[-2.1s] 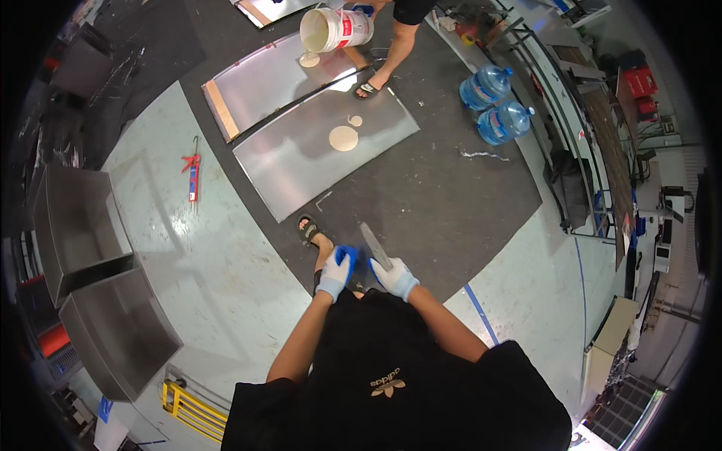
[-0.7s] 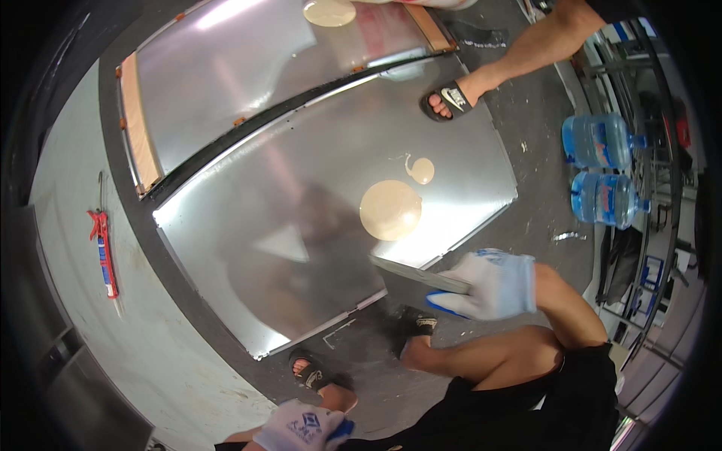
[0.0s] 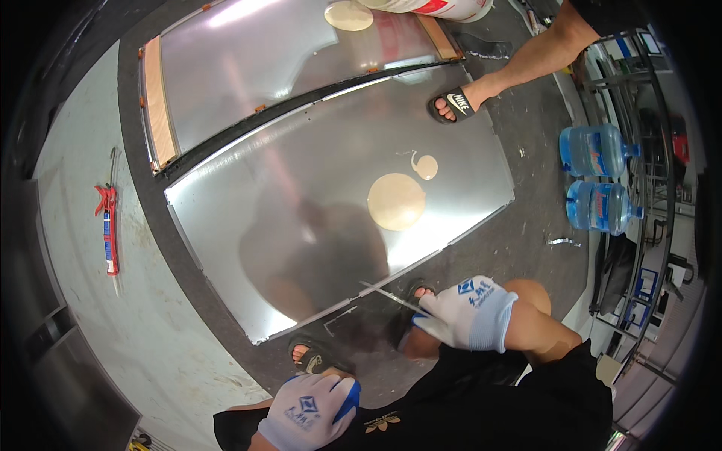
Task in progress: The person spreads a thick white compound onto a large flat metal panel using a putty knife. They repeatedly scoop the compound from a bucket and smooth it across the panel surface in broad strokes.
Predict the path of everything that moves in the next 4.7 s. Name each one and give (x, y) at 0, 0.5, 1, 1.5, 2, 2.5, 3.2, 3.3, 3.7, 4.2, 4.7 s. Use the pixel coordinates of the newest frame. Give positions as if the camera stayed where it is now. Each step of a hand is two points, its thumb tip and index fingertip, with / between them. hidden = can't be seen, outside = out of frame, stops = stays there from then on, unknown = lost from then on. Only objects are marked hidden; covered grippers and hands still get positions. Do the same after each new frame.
wide metal putty knife: (397, 300) (397, 326) (392, 339) (451, 241) (403, 207) (421, 210) (388, 251) (397, 227) (399, 210) (471, 152) (470, 150)
left hand: (355, 412)/(349, 388) (366, 422)/(352, 401) (363, 423)/(351, 398) (357, 413)/(353, 389) (349, 380)/(347, 362) (344, 378)/(342, 358) (343, 379)/(338, 361) (343, 380)/(337, 361) (337, 379)/(330, 362) (350, 332)/(357, 319) (333, 160)/(338, 138)
right hand: (423, 324)/(436, 315) (423, 344)/(435, 335) (423, 352)/(437, 341) (478, 267)/(479, 259) (413, 225)/(414, 218) (436, 224)/(433, 209) (410, 254)/(405, 245) (411, 240)/(411, 232) (415, 223)/(415, 214) (473, 161)/(475, 168) (464, 160)/(467, 161)

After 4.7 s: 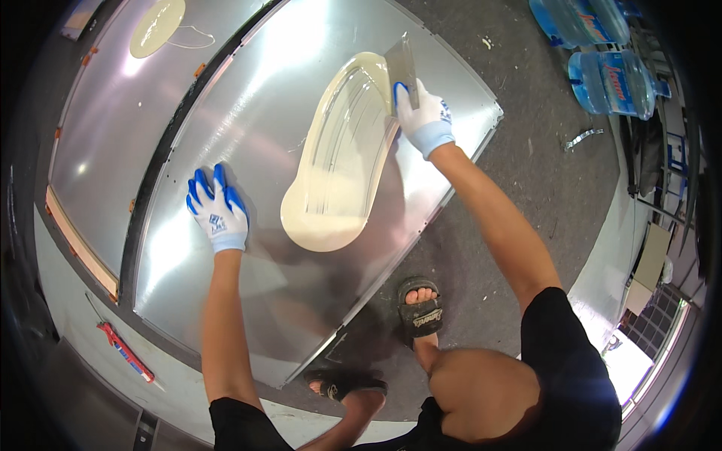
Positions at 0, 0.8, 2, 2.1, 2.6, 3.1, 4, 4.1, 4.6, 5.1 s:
wide metal putty knife: (402, 70) (343, 28) (272, 141) (284, 184) (320, 167) (471, 113) (438, 71) (470, 94) (499, 120) (493, 101)
left hand: (229, 192)/(217, 165) (237, 197)/(216, 173) (231, 203)/(215, 174) (227, 201)/(212, 173) (218, 202)/(209, 179) (216, 200)/(208, 179) (213, 196)/(206, 183) stops
right hand: (398, 91)/(406, 87) (356, 40)/(362, 37) (304, 154)/(297, 146) (313, 194)/(305, 180) (339, 183)/(341, 173) (472, 125)/(468, 131) (426, 78)/(431, 87) (463, 98)/(464, 108) (493, 123)/(489, 131) (478, 111)/(478, 114)

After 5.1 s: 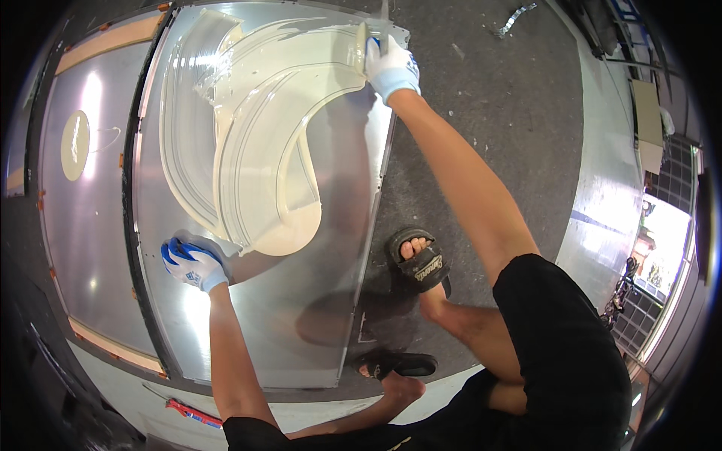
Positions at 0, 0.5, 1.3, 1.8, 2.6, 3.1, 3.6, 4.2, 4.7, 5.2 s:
wide metal putty knife: (382, 25) (290, 4) (210, 12) (222, 5) (196, 22) (186, 40) (179, 55) outside (190, 30) (181, 57)
left hand: (182, 245)/(171, 241) (186, 248)/(174, 240) (193, 248)/(176, 240) (195, 245)/(179, 240) stops
right hand: (371, 42)/(377, 45) (281, 14)/(294, 17) (198, 15)/(212, 9) (218, 17)/(232, 6) (191, 32)/(206, 21) (181, 49)/(190, 34) (191, 51)/(196, 38) outside (201, 30)/(205, 21) (182, 57)/(186, 44)

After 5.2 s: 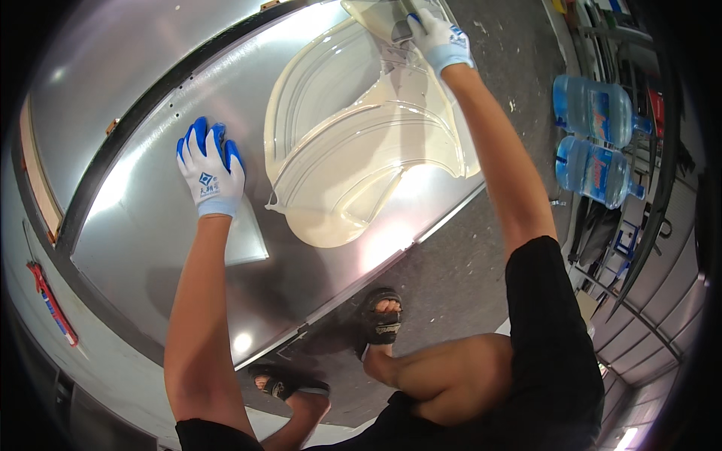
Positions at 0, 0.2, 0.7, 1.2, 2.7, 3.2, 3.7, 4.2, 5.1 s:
wide metal putty knife: (399, 16) (339, 23) (376, 18) (202, 89) (217, 97) (191, 141) (372, 112) (174, 152) (234, 81)
left hand: (226, 148)/(217, 127) (226, 144)/(219, 126) (180, 155)/(190, 137) (276, 432)/(268, 416) (160, 289)/(123, 265) (163, 297)/(120, 268) (201, 283)/(178, 233) (217, 276)/(196, 235) unknown
right hand: (405, 18)/(413, 14) (363, 39)/(369, 30) (373, 29)/(381, 22) (237, 113)/(235, 105) (218, 127)/(237, 110) (202, 176)/(217, 148) (359, 135)/(375, 128) (176, 182)/(195, 167) (224, 106)/(246, 93)

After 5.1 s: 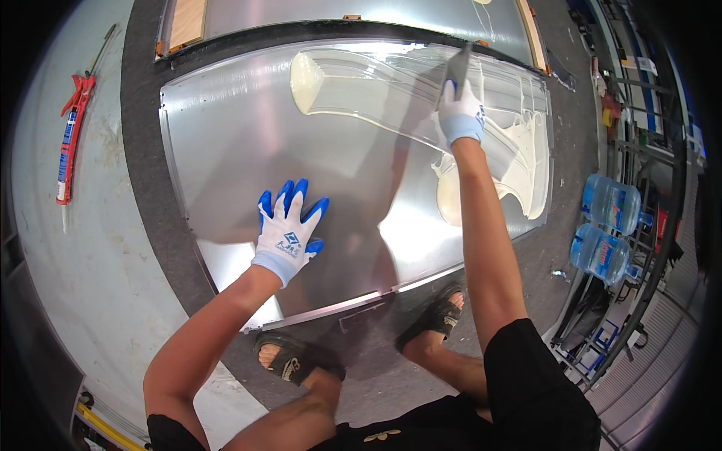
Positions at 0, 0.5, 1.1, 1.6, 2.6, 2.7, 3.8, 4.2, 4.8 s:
wide metal putty knife: (458, 71) (307, 54) (268, 72) (415, 56) (306, 50) (268, 58) (185, 73) (196, 79) (213, 150)
right hand: (445, 80)/(452, 83) (304, 82)/(319, 80) (280, 97)/(291, 83) (411, 72)/(418, 80) (301, 81)/(320, 77) (265, 89)/(285, 84) (197, 90)/(204, 73) (210, 93)/(211, 83) (255, 143)/(241, 140)

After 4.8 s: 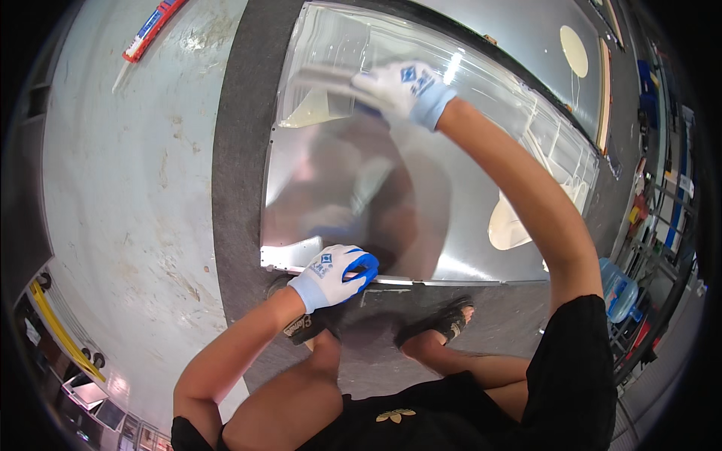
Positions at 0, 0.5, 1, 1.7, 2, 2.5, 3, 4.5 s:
wide metal putty knife: (333, 82) (329, 169) (297, 167) (305, 239) (352, 119) (555, 140) (544, 111) (399, 117)
left hand: (367, 276)/(370, 265) (365, 282)/(365, 273) (360, 303)/(359, 290) (359, 327)/(347, 316) (347, 329)/(329, 324) (320, 337)/(308, 325) (330, 319)/(320, 307) (350, 335)/(338, 323)
right hand: (377, 96)/(364, 87) (368, 167)/(361, 165) (336, 177)/(326, 173) (344, 243)/(336, 240) (362, 152)/(367, 144) (547, 144)/(541, 145) (539, 128)/(539, 127) (413, 155)/(411, 146)

